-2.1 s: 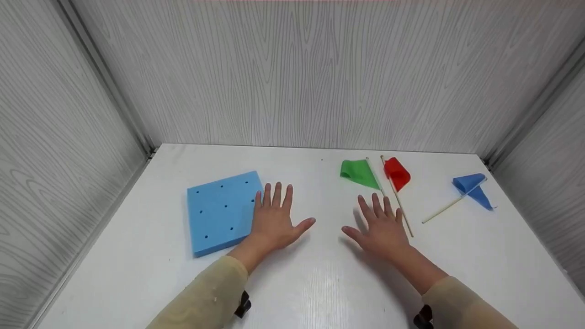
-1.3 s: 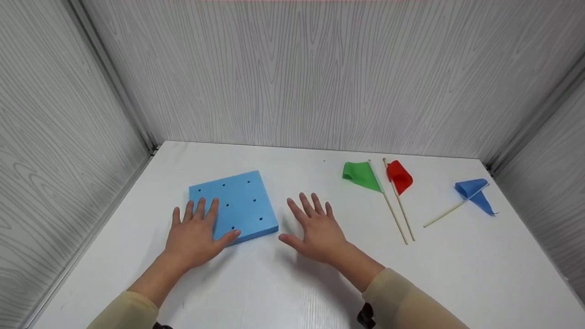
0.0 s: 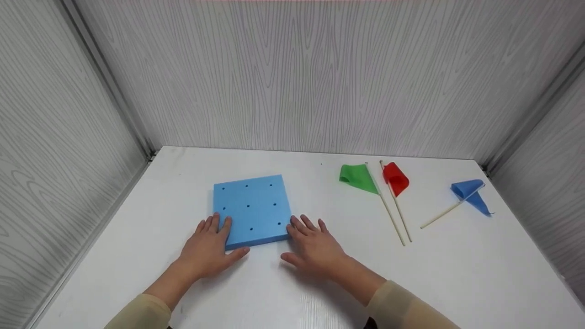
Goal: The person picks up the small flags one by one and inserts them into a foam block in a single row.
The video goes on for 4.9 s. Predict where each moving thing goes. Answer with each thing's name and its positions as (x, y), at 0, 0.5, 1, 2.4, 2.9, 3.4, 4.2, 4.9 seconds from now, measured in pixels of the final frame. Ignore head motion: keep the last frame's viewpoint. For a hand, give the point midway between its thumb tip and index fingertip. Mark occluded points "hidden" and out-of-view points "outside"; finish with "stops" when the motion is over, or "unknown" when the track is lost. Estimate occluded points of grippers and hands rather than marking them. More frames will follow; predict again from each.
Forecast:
blue foam block with holes: (251, 210) (282, 212) (304, 214) (318, 219) stops
left hand: (234, 228) (264, 229) (285, 231) (294, 225) stops
right hand: (281, 235) (311, 242) (331, 249) (349, 255) (348, 253) (392, 214) (450, 195) (434, 204)

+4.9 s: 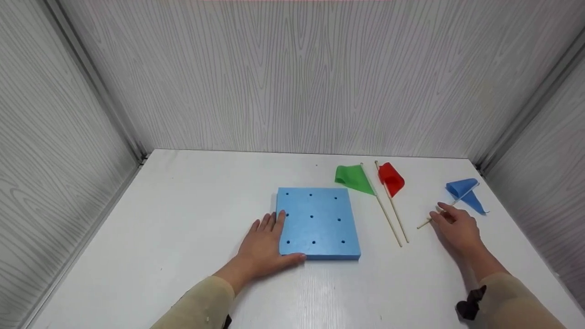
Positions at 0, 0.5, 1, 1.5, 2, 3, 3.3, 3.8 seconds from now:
small blue flag: (461, 195) (465, 196) (445, 190) (452, 193) (442, 189) (412, 140) (390, 138) (353, 134)
right hand: (430, 204) (427, 212) (433, 217) (435, 216) (437, 215) (404, 186) (380, 184) (341, 182)

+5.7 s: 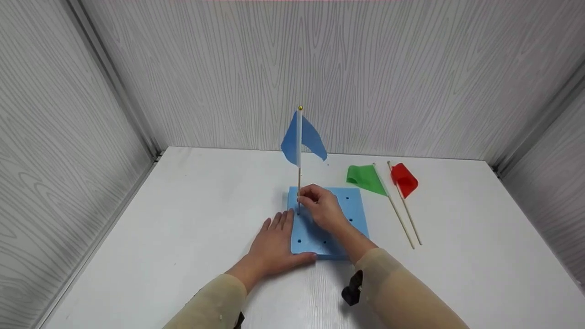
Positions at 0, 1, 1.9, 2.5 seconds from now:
right hand: (295, 193) (295, 192) (296, 187) (372, 174)

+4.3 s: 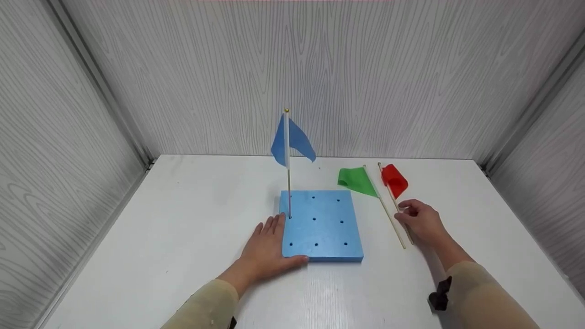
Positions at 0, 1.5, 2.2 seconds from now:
small red flag: (391, 190) (388, 189) (403, 168)
right hand: (393, 206) (397, 206) (401, 194)

